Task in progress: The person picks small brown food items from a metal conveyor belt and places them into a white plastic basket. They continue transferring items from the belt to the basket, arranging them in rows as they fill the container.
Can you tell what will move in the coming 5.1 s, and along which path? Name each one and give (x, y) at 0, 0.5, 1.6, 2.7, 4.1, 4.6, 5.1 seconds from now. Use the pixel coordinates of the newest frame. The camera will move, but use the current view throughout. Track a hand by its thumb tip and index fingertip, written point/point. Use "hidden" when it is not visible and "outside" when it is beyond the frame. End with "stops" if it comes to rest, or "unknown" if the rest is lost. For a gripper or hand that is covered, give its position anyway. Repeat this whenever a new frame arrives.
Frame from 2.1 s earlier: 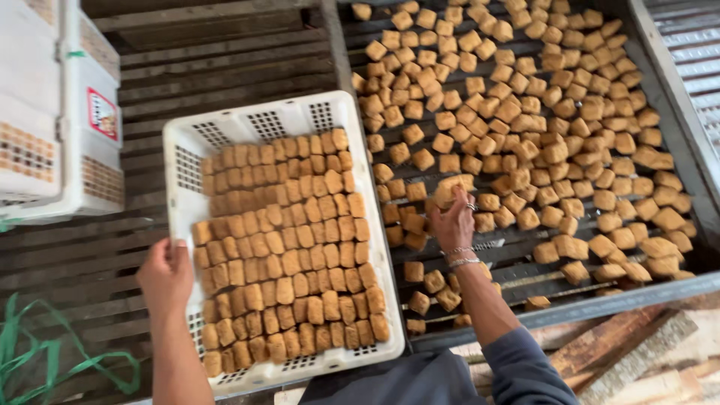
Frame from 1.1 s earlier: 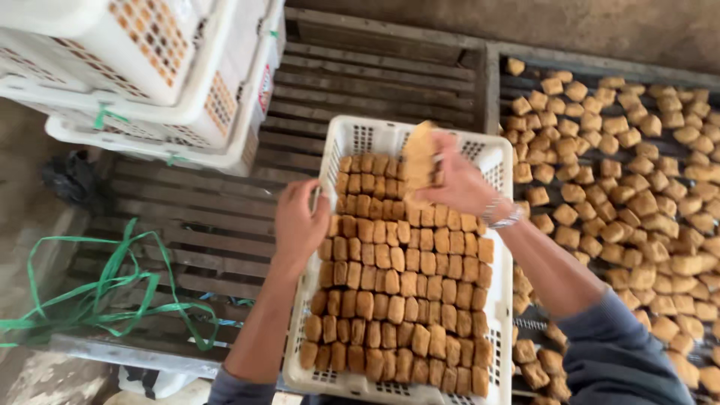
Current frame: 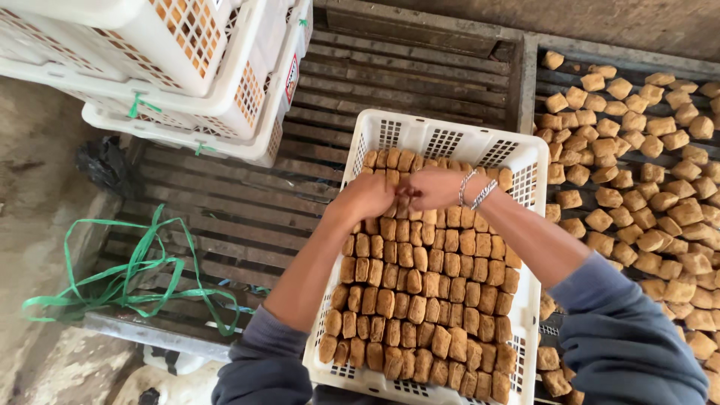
bunch of fried tofu cubes: hidden hidden (620, 401) (597, 317) (642, 256) (583, 176) (476, 197)
left hand: (392, 182)/(385, 197) (402, 192)/(394, 195) (373, 217)/(372, 206) (377, 219)/(371, 209) (379, 210)/(376, 202) (415, 193)/(413, 189) (476, 169)/(463, 182)
right hand: (412, 207)/(404, 201) (413, 219)/(422, 209) (616, 404)/(637, 402) (575, 314)/(617, 318) (602, 263)/(657, 253) (558, 211)/(605, 162) (507, 208)/(483, 192)

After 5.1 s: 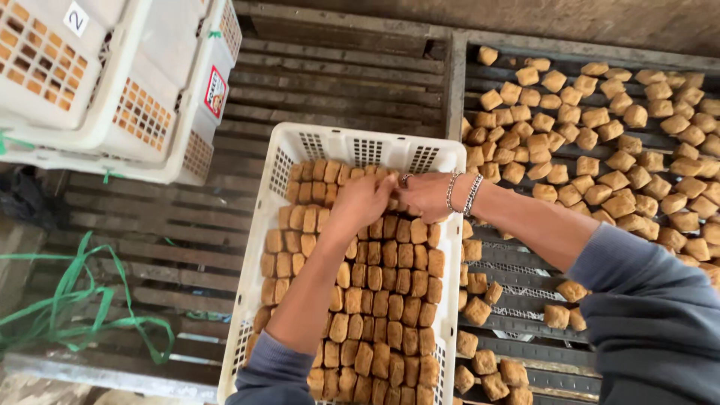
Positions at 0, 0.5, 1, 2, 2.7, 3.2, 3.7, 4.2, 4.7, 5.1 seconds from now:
bunch of fried tofu cubes: hidden hidden hidden hidden (647, 400) (619, 357) (611, 307) (599, 281) (547, 280) (535, 274)
left hand: (387, 176)/(381, 189) (373, 203)/(369, 189) (370, 204)/(368, 186) (368, 207)/(347, 179) (263, 219)/(249, 201) (258, 229)/(245, 213) (263, 238)/(247, 223) (271, 239)/(254, 224) (275, 238)/(259, 218) (275, 240)/(257, 215)
right hand: (428, 212)/(405, 196) (393, 196)/(409, 196) (386, 197)/(390, 193) (647, 297)/(680, 297) outside/(655, 398) (596, 357)/(618, 349) (589, 310)/(629, 304) (567, 275)/(618, 276) (526, 292)/(569, 273) (511, 295)/(540, 262)

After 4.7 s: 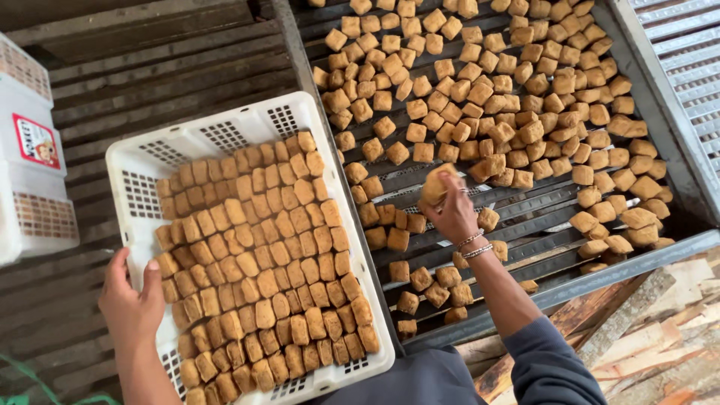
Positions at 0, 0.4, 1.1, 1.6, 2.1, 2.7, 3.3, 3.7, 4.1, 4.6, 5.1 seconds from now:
bunch of fried tofu cubes: (438, 186) (430, 185) (180, 155) (185, 202) (201, 198) hidden hidden hidden hidden hidden hidden
bunch of fried tofu cubes: hidden hidden hidden hidden hidden hidden (471, 251) (498, 219) (470, 217) (451, 213) (430, 217)
left hand: (154, 264)/(129, 252) (155, 265)/(125, 250) (101, 235)/(87, 225) (147, 162)/(160, 192) (179, 187)/(184, 186) (156, 210)/(146, 199) (145, 249)/(136, 245) (147, 254)/(139, 250) (147, 255)/(140, 251) (149, 248)/(142, 248) (152, 249)/(146, 247)
right hand: (428, 205)/(450, 171) (420, 213)/(429, 173) (212, 192)/(162, 125) (216, 203)/(196, 193) (208, 202)/(178, 183) (496, 222)/(501, 216) (461, 256)/(479, 240) (490, 229)/(507, 208) (464, 236)/(472, 214) (450, 237)/(450, 211) (422, 238)/(437, 214)

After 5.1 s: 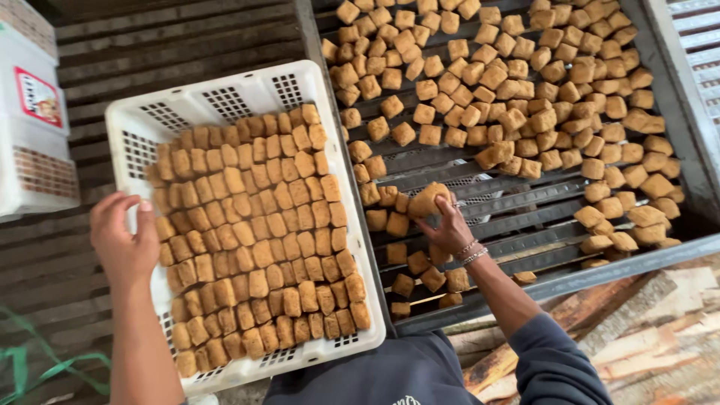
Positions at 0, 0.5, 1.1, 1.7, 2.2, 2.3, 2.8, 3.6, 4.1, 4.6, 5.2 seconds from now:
bunch of fried tofu cubes: (429, 201) (439, 174) (252, 114) (262, 125) (260, 123) (267, 133) hidden hidden hidden hidden hidden
bunch of fried tofu cubes: hidden hidden hidden hidden hidden hidden hidden hidden hidden (539, 180) (525, 160)
left hand: (146, 209)/(140, 207) (140, 204)/(132, 198) (219, 90)/(222, 87) (236, 126)/(235, 121) (247, 139)/(251, 125) (250, 144)/(253, 129) (240, 128)/(228, 107) (140, 225)/(126, 216) (135, 231)/(119, 223) stops
right hand: (419, 222)/(436, 198) (412, 197)/(457, 160) (291, 113)/(247, 117) (281, 120)/(275, 110) (266, 120)/(254, 108) (266, 106)/(253, 93) (397, 269)/(385, 235) (498, 155)/(516, 141) (518, 180)/(518, 177) (532, 179)/(547, 179) (506, 164)/(533, 156)

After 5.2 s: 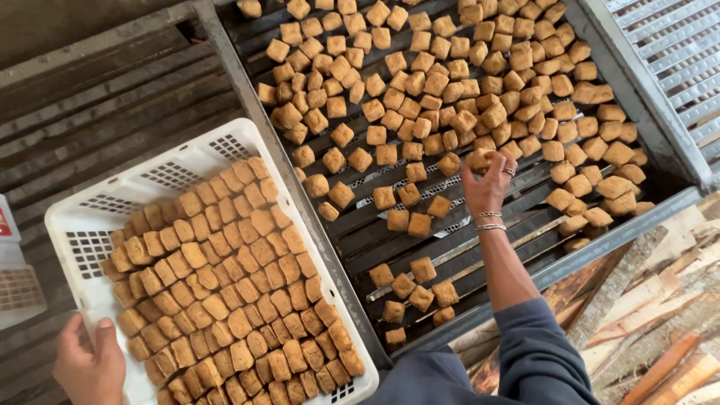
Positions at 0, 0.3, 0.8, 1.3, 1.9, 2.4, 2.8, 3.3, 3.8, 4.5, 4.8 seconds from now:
bunch of fried tofu cubes: (480, 159) (452, 155) (422, 215) (402, 190) (353, 143) (352, 135) (102, 194) (128, 229) (127, 233) (122, 235) hidden
left hand: (105, 325)/(84, 325) (103, 324)/(84, 322) (105, 319)/(87, 316) (105, 320)/(87, 316) (108, 323)/(84, 317) (110, 326)/(87, 318) (20, 273)/(11, 260) (79, 207)/(86, 222) (113, 223)/(104, 217) (99, 234)/(103, 230) (160, 272)/(162, 254)
right hand: (464, 166)/(486, 154) (435, 163)/(460, 146) (419, 228)/(424, 205) (386, 210)/(406, 183) (355, 166)/(358, 136) (345, 158)/(353, 117) (152, 219)/(83, 177) (160, 226)/(127, 223) (111, 230)/(103, 218) (127, 234)/(107, 223) (280, 332)/(257, 318)

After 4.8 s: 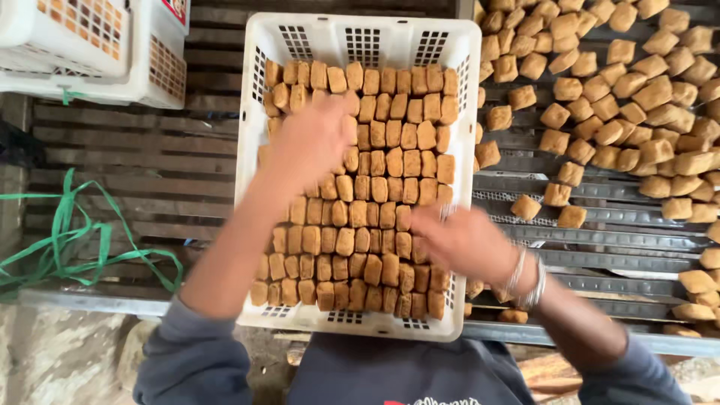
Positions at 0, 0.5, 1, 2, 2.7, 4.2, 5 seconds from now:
bunch of fried tofu cubes: hidden hidden hidden hidden (533, 207) (585, 101) (561, 70)
left hand: (342, 127)/(346, 111) (402, 257)/(406, 235) (400, 261)/(402, 242) (458, 106)/(450, 64) (271, 163)/(246, 138) (275, 170)/(238, 147) (268, 171)/(244, 149)
right hand: (418, 239)/(404, 215) (416, 313)/(400, 290) (424, 204)/(410, 172) (428, 203)/(419, 176) (524, 214)/(546, 198) (554, 110)/(608, 90) (521, 95)/(584, 61)

